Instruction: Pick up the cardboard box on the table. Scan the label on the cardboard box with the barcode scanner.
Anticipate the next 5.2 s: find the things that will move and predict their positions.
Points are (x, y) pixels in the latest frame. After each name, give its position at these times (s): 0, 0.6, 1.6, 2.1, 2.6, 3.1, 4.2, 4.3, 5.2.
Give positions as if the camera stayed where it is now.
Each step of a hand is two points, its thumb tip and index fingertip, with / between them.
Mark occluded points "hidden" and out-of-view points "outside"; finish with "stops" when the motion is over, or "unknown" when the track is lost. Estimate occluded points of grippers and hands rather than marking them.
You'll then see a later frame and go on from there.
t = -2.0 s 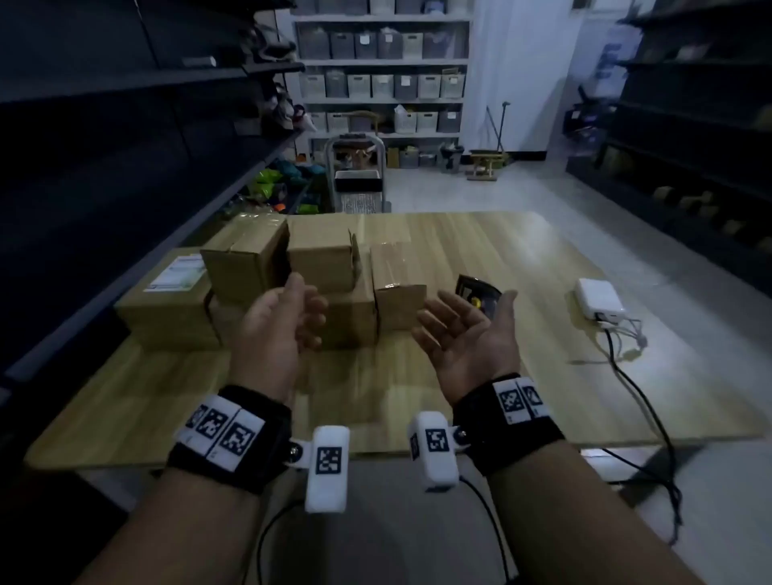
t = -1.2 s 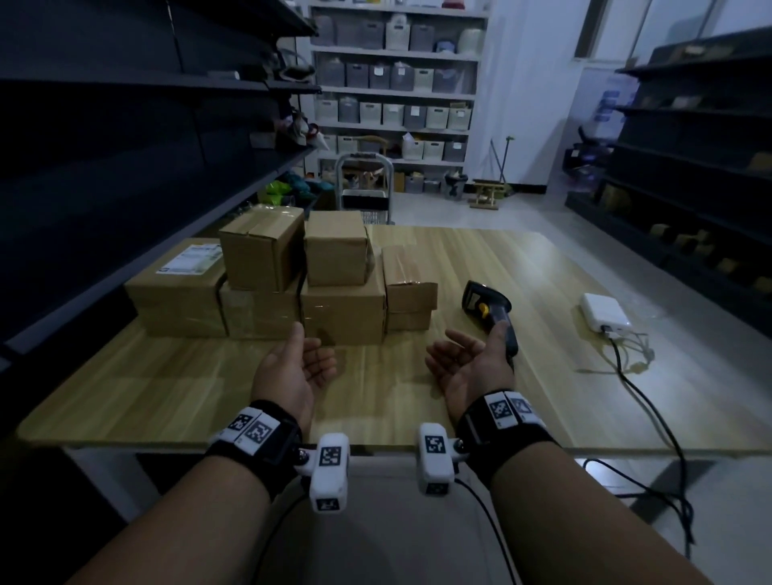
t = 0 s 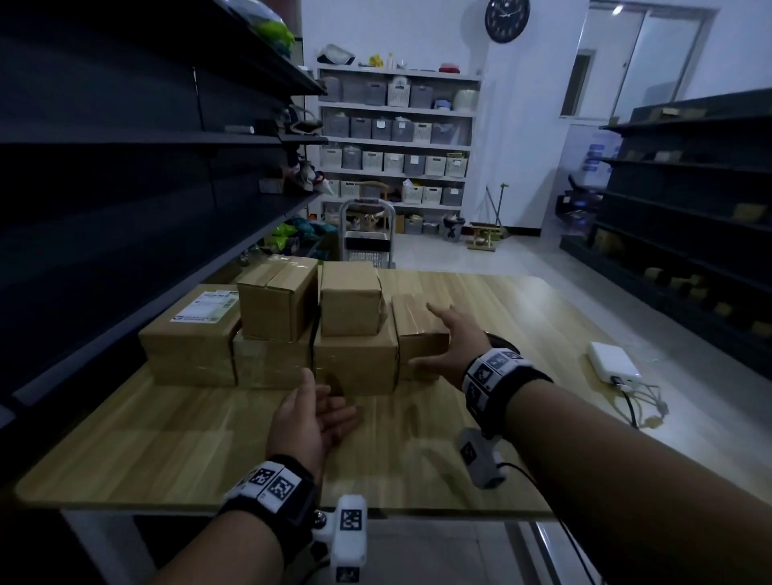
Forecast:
small cardboard box with label: (417, 326) (424, 324) (484, 376) (479, 406) (478, 406) (469, 404) (455, 389) (455, 388) (462, 388)
black handheld barcode scanner: (503, 345) (503, 345) (503, 345) (503, 345) (503, 345) (505, 360) (549, 347) (556, 354) (563, 367)
left hand: (306, 368)/(333, 390) (305, 371)/(332, 391) (444, 362)/(456, 374) (447, 373)/(444, 382) (441, 374)/(448, 379) (433, 368)/(436, 378) (436, 374)/(438, 373) (435, 376)/(440, 374) (432, 373)/(432, 370)
right hand: (409, 364)/(428, 303) (430, 355)/(437, 318) (527, 392)/(510, 398) (558, 369)/(556, 381) (516, 349)/(528, 356) (493, 371)/(519, 364) (526, 350)/(527, 352) (532, 359)/(532, 360) (537, 381)/(543, 383)

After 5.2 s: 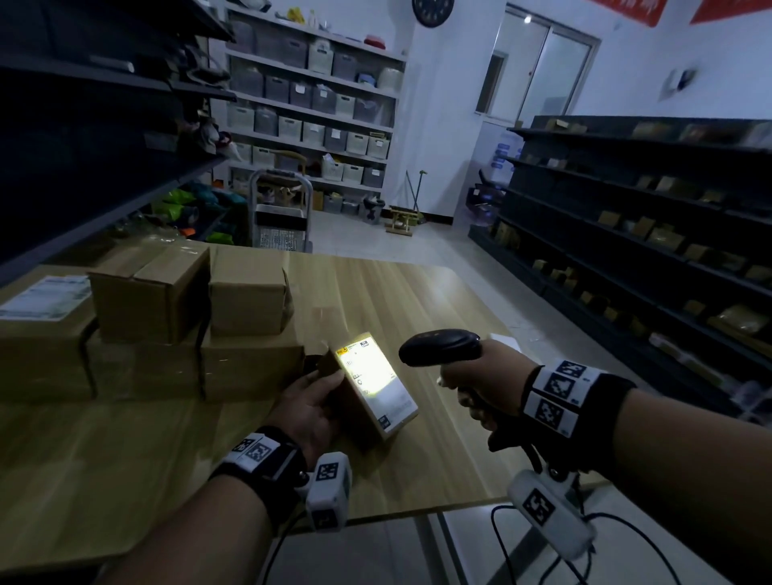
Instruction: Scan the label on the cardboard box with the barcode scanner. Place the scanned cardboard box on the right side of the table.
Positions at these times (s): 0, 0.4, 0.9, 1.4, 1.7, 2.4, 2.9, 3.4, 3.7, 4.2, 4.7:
small cardboard box with label: (372, 388) (371, 388) (371, 390) (370, 390) (369, 390) (427, 358) (443, 358) stops
small cardboard box with label: (323, 330) (323, 330) (323, 330) (323, 330) (323, 330) (323, 330) (323, 330) (323, 330) (323, 330) (354, 335) (384, 356)
black handheld barcode scanner: (468, 375) (465, 376) (463, 375) (503, 375) (523, 403) (555, 396) (569, 395) (571, 397) (567, 400) (560, 402) (558, 400)
left hand: (341, 374)/(342, 368) (343, 374)/(343, 367) (345, 375)/(350, 367) (345, 377)/(347, 369) (343, 375)/(348, 368) (411, 336)/(414, 349) (438, 327)/(424, 348) (445, 341)/(415, 330) (404, 322)/(377, 311) (397, 359)/(381, 345) (400, 345)/(376, 331)
right hand: (444, 383)/(449, 385) (442, 384)/(450, 388) (444, 382)/(453, 387) (476, 351)/(463, 367) (507, 372)/(480, 384) (528, 369)/(493, 368) stops

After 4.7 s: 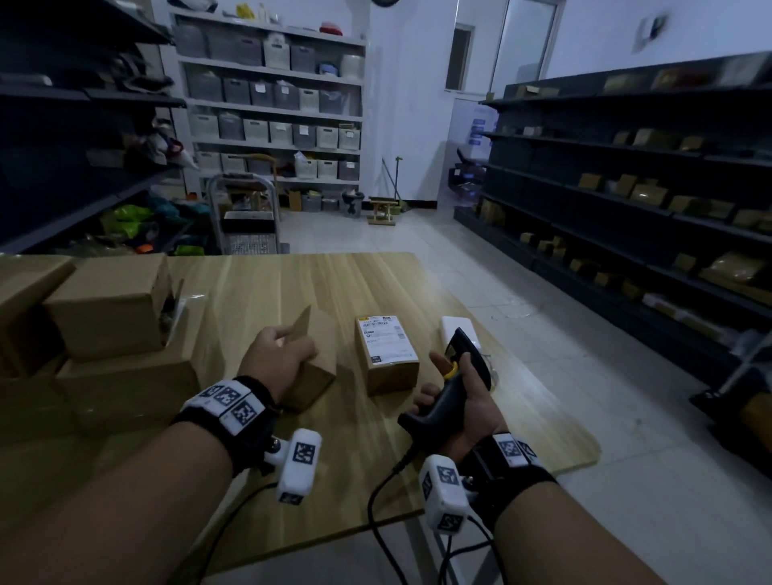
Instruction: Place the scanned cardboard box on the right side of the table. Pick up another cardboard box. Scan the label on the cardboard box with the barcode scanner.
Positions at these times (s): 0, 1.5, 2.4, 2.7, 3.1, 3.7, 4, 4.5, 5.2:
small cardboard box with label: (304, 358) (296, 346) (291, 342) (290, 342) (285, 342) (290, 342) (290, 342) (287, 345) (309, 342)
black handheld barcode scanner: (450, 393) (409, 364) (397, 344) (395, 335) (388, 334) (385, 338) (388, 341) (435, 368) (464, 387)
left hand: (317, 344)/(296, 331) (300, 357)/(307, 348) (305, 357)/(297, 345) (306, 357)/(297, 345) (302, 354)/(294, 342) (306, 357)/(298, 344) (307, 358)/(300, 346) (300, 343)/(304, 342) (299, 343)/(303, 347)
right hand: (460, 352)/(428, 357) (378, 340)/(392, 368) (367, 345)/(377, 355) (361, 336)/(380, 345) (353, 335)/(372, 344) (347, 336)/(366, 346) (351, 338)/(366, 350) (426, 337)/(406, 357) (463, 354)/(447, 364)

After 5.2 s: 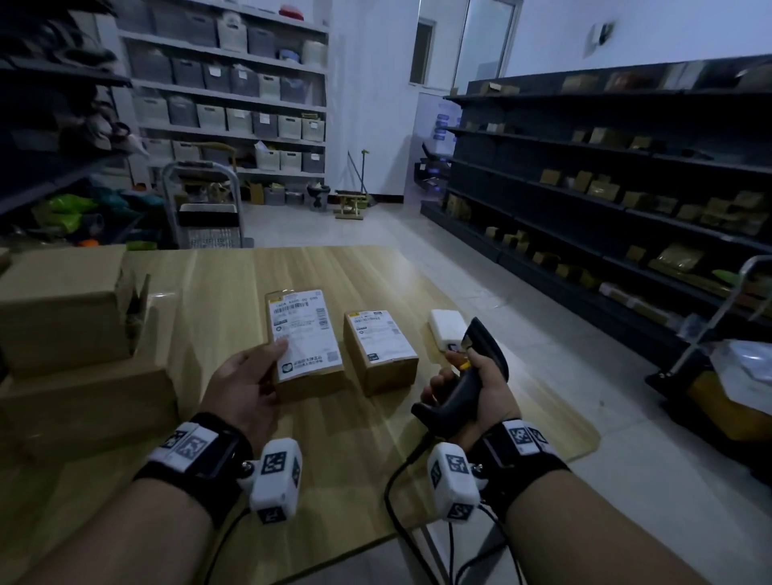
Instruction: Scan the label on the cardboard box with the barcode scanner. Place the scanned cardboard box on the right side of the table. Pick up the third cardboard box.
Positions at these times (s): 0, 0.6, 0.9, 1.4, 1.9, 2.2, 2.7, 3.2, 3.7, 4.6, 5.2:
small cardboard box with label: (304, 341) (377, 307) (375, 317) (357, 304) stops
medium cardboard box with label: (66, 308) (66, 308) (66, 308) (66, 308) (66, 308) (66, 308) (92, 299) (123, 295) (174, 298) (149, 319) (123, 321)
black handheld barcode scanner: (466, 381) (462, 381) (461, 382) (462, 383) (418, 373) (364, 337) (299, 315) (269, 339) (267, 329) (273, 288) (235, 304)
left hand: (288, 343)/(290, 347) (356, 295)/(349, 314) (345, 293)/(336, 324) (289, 300)/(286, 328) (176, 266)/(160, 263) (86, 222)/(17, 192) (157, 316)/(112, 298) (116, 253)/(79, 274) (85, 279)/(116, 294) (118, 306)/(109, 290) (83, 307)/(74, 297)
right hand: (463, 347)/(446, 359) (459, 346)/(442, 356) (460, 346)/(440, 355) (459, 347)/(443, 358) (404, 340)/(401, 365) (336, 305)/(335, 328) (261, 290)/(264, 310) (221, 308)/(220, 329) (230, 292)/(216, 308) (219, 255)/(214, 271) (175, 294)/(199, 314)

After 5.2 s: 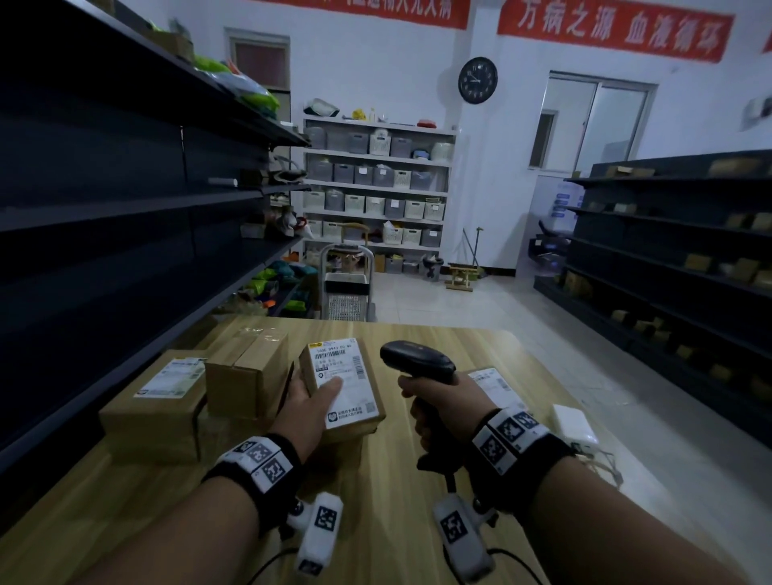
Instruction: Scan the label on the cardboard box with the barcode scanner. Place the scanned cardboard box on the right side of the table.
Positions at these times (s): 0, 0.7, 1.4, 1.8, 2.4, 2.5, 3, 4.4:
medium cardboard box with label: (343, 385) (343, 388) (342, 387) (343, 386) (347, 387) (359, 381) (428, 423) (467, 416)
black handheld barcode scanner: (431, 392) (428, 399) (416, 388) (416, 390) (468, 427) (489, 440) (545, 492) (550, 491)
left hand: (337, 377)/(325, 367) (342, 375)/(310, 363) (339, 375)/(308, 371) (339, 375)/(310, 369) (341, 368)/(323, 371) (351, 362)/(336, 370) (429, 398)/(409, 421) (436, 402)/(434, 421)
right hand: (400, 382)/(407, 394) (397, 391)/(403, 402) (386, 382)/(388, 379) (384, 383)/(387, 387) (445, 406)/(446, 419) (466, 416)/(466, 432) (539, 452)/(525, 468) (549, 453)/(534, 466)

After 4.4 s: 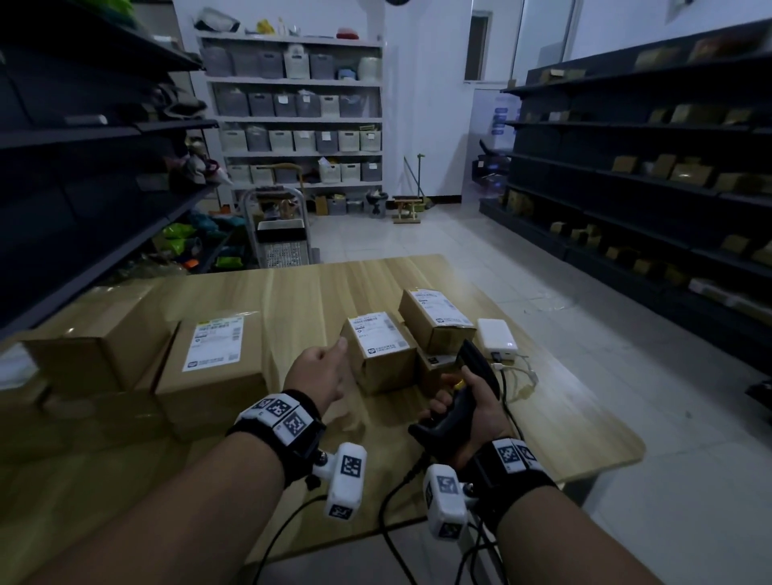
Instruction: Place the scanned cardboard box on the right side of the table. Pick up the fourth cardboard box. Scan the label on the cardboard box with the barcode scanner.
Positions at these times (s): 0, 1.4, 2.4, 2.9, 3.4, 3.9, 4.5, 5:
large cardboard box with label: (217, 368) (264, 384) (245, 376) (252, 344) (260, 324) (245, 319) (240, 320) (236, 322)
black handheld barcode scanner: (461, 404) (448, 414) (347, 408) (341, 379) (331, 339) (299, 323) (310, 316) (315, 323)
left hand: (340, 337)/(341, 357) (283, 373)/(254, 370) (264, 396)/(224, 375) (261, 375)/(228, 354) (258, 357)/(221, 334) (253, 353)/(216, 324) (260, 358)/(223, 329) (259, 356)/(220, 328)
right hand: (460, 367)/(445, 383) (442, 383)/(435, 405) (322, 394)/(324, 387) (320, 362)/(321, 361) (314, 326)/(314, 335) (275, 319)/(281, 324) (281, 317)/(294, 320) (287, 323)/(300, 331)

